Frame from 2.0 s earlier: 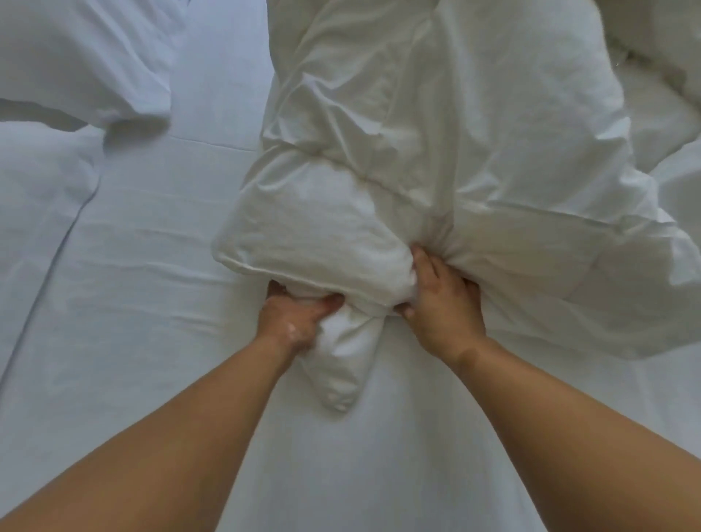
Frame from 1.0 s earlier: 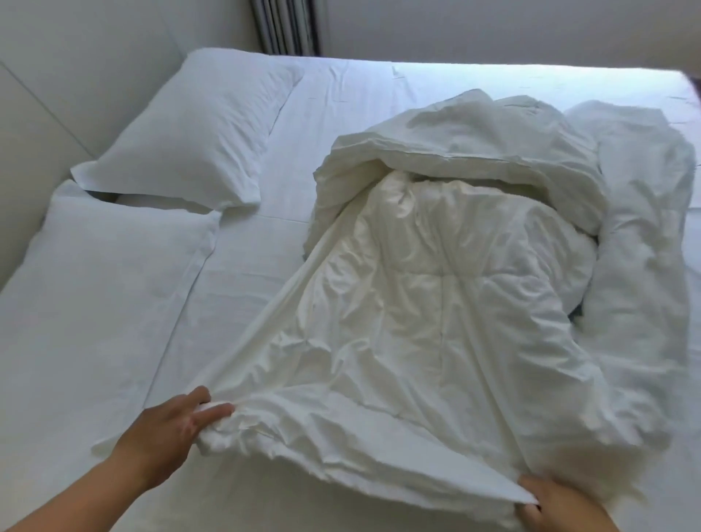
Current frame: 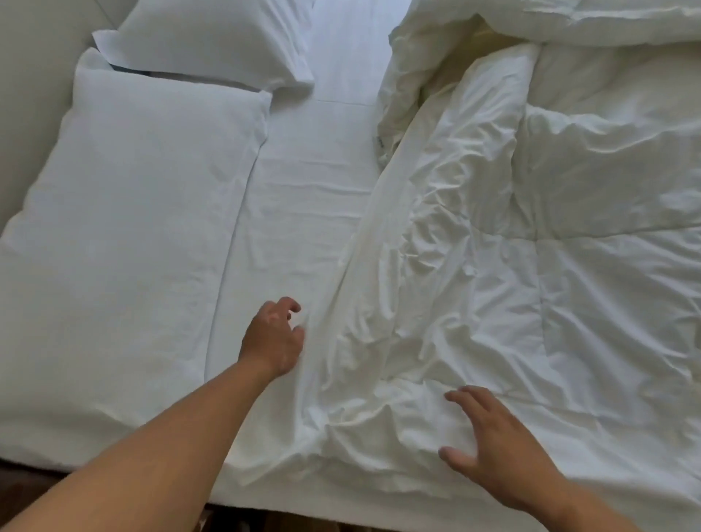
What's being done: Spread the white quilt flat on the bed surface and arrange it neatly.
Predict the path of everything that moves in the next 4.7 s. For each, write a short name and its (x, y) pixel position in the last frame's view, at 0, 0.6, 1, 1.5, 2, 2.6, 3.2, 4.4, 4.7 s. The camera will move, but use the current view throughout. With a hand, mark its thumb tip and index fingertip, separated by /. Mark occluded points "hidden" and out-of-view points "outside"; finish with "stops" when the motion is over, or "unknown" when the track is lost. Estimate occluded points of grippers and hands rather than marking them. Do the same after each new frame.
white quilt: (537, 241) (465, 272) (487, 275) (554, 224) (591, 235) outside outside outside outside
left hand: (300, 324)/(296, 310) (256, 322)/(246, 331) (276, 343)/(265, 312) (629, 435)/(625, 405) outside/(697, 356) outside outside outside outside
right hand: (436, 453)/(439, 390) (377, 486)/(385, 470) (395, 475)/(401, 430) outside outside outside outside outside outside

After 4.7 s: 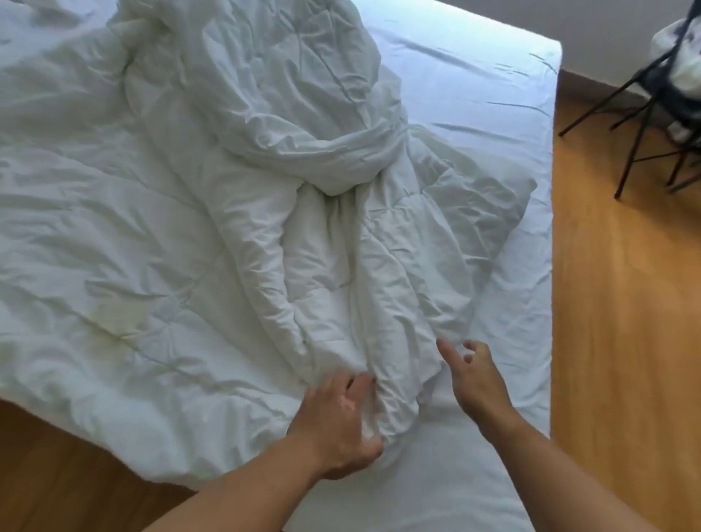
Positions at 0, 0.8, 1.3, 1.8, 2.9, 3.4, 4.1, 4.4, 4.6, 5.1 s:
white quilt: (263, 208) (336, 241) (328, 265) (345, 253) (412, 295) (447, 311) (468, 350) (477, 375) (477, 369) (433, 360)
left hand: (387, 433)/(374, 373) (445, 386)/(436, 366) (425, 518)/(412, 510) (456, 379)/(407, 392) (577, 450)/(556, 434) outside outside outside outside outside
right hand: (432, 341)/(459, 343) (501, 332)/(508, 322) (540, 458)/(488, 393) (501, 349)/(495, 337) (558, 367)/(539, 352) (622, 436)/(547, 410) (669, 463)/(625, 419) (652, 512)/(614, 469) (585, 444)/(524, 392) (541, 389)/(531, 374)

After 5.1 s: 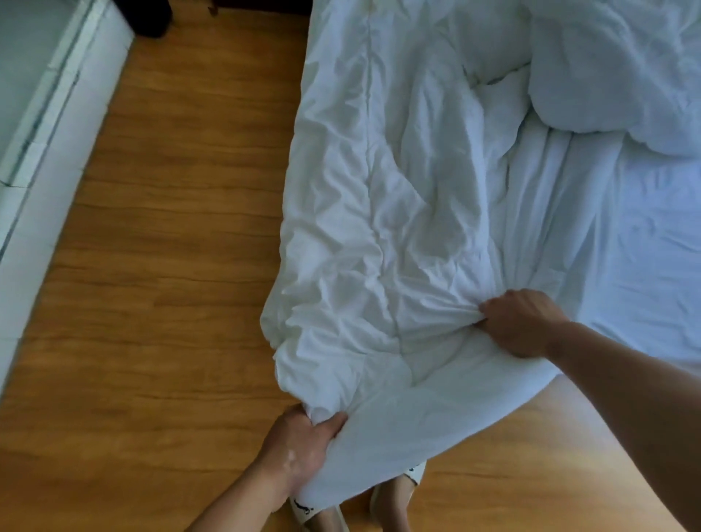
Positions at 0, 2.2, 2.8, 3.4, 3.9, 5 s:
white quilt: (460, 154) (597, 91) outside outside outside outside
left hand: (349, 412)/(342, 420) outside/(696, 214) outside outside outside outside
right hand: (477, 316)/(485, 318) outside outside unknown

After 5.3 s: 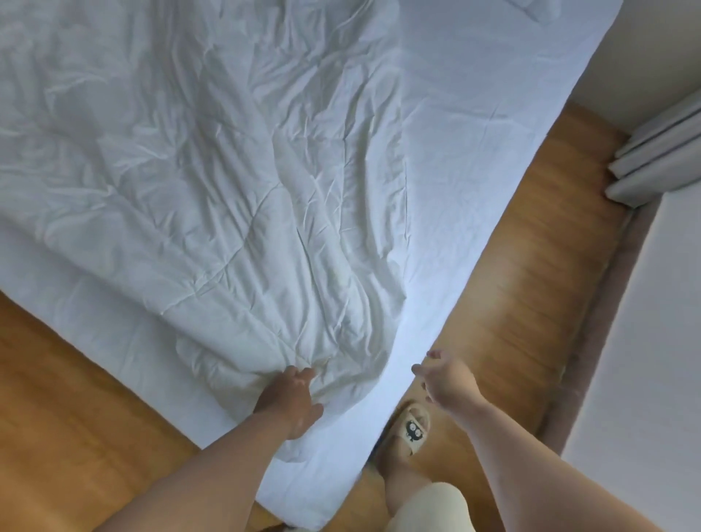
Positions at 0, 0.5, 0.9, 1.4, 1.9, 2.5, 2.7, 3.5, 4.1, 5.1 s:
white quilt: (186, 154) (195, 135) (195, 135) (195, 135) (195, 135) (195, 135) (195, 135) (234, 115) (286, 62) (386, 5)
left hand: (324, 402)/(314, 371) (396, 396)/(371, 394) (512, 264)/(502, 274) (543, 113)/(537, 126) (536, 68)/(533, 78) (473, 19)/(450, 36) (417, 22)/(389, 30) (376, 60)/(358, 51) (488, 89)/(459, 72) (471, 27)/outside
right hand: (419, 368)/(429, 358) (631, 343)/(622, 336) outside outside outside outside outside (376, 18)/(373, 23) (468, 15)/(469, 29) (522, 32)/(522, 30)

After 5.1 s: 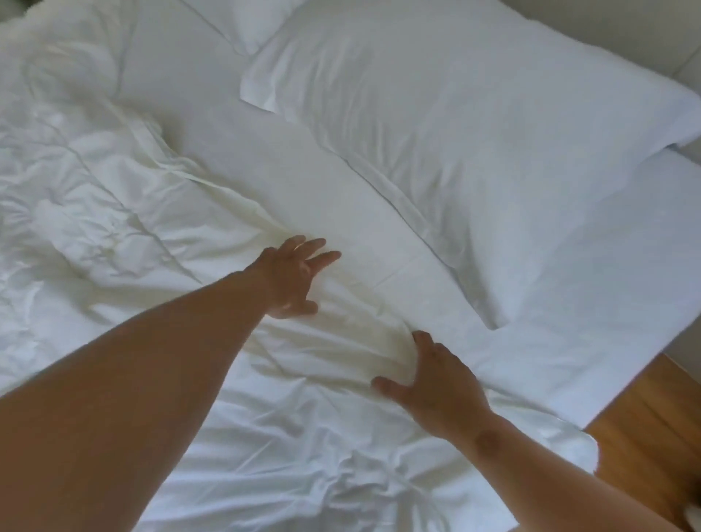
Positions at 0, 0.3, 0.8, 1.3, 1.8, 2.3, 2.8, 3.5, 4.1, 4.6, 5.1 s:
white quilt: (121, 274) (219, 358) (311, 363) (288, 346) (288, 346) (63, 204) (72, 180) (67, 137) (55, 129) (57, 116) (53, 97)
left hand: (317, 303)/(335, 247) (318, 309)/(317, 284) (449, 304)/(420, 285) (360, 265)/(357, 224) (233, 244)/(212, 218) (231, 243)/(213, 223) (210, 211)/(200, 212) (171, 143)/(149, 131) (142, 111)/(130, 107) (149, 105)/(130, 96) (150, 107)/(133, 102)
right hand: (374, 378)/(412, 337) (387, 392)/(422, 385) (529, 449)/(539, 433) (514, 423)/(537, 385) (298, 225)/(336, 192) (263, 183)/(289, 188) (250, 146)/(290, 137) (154, 82)/(190, 84) (228, 84)/(234, 83) (151, 52)/(177, 58) (133, 15)/(132, 6)

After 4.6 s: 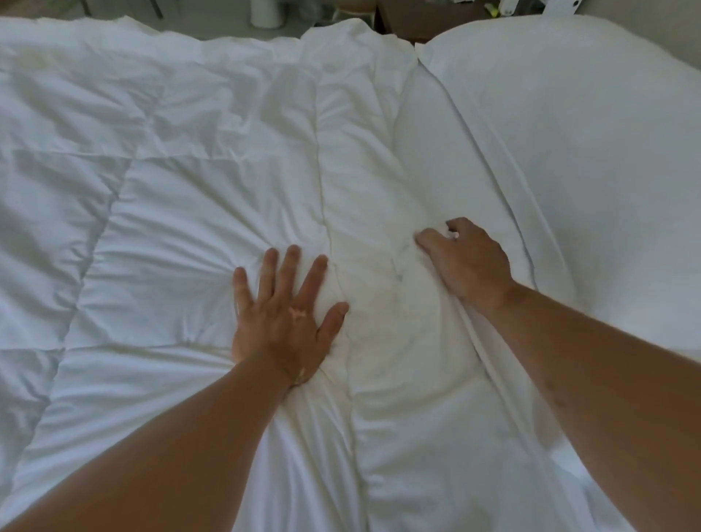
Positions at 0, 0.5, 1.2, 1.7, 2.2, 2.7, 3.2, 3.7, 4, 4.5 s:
white quilt: (164, 285) (188, 242) (187, 248) outside outside outside outside outside hidden hidden
left hand: (341, 303)/(320, 253) (338, 296)/(317, 255) (336, 298)/(316, 258) (339, 297)/(317, 251) outside/(323, 436) outside unknown
right hand: (413, 230)/(433, 240) (423, 154)/(431, 140) (481, 180)/(508, 174) (391, 425)/(417, 353) (394, 404)/(416, 341) outside unknown

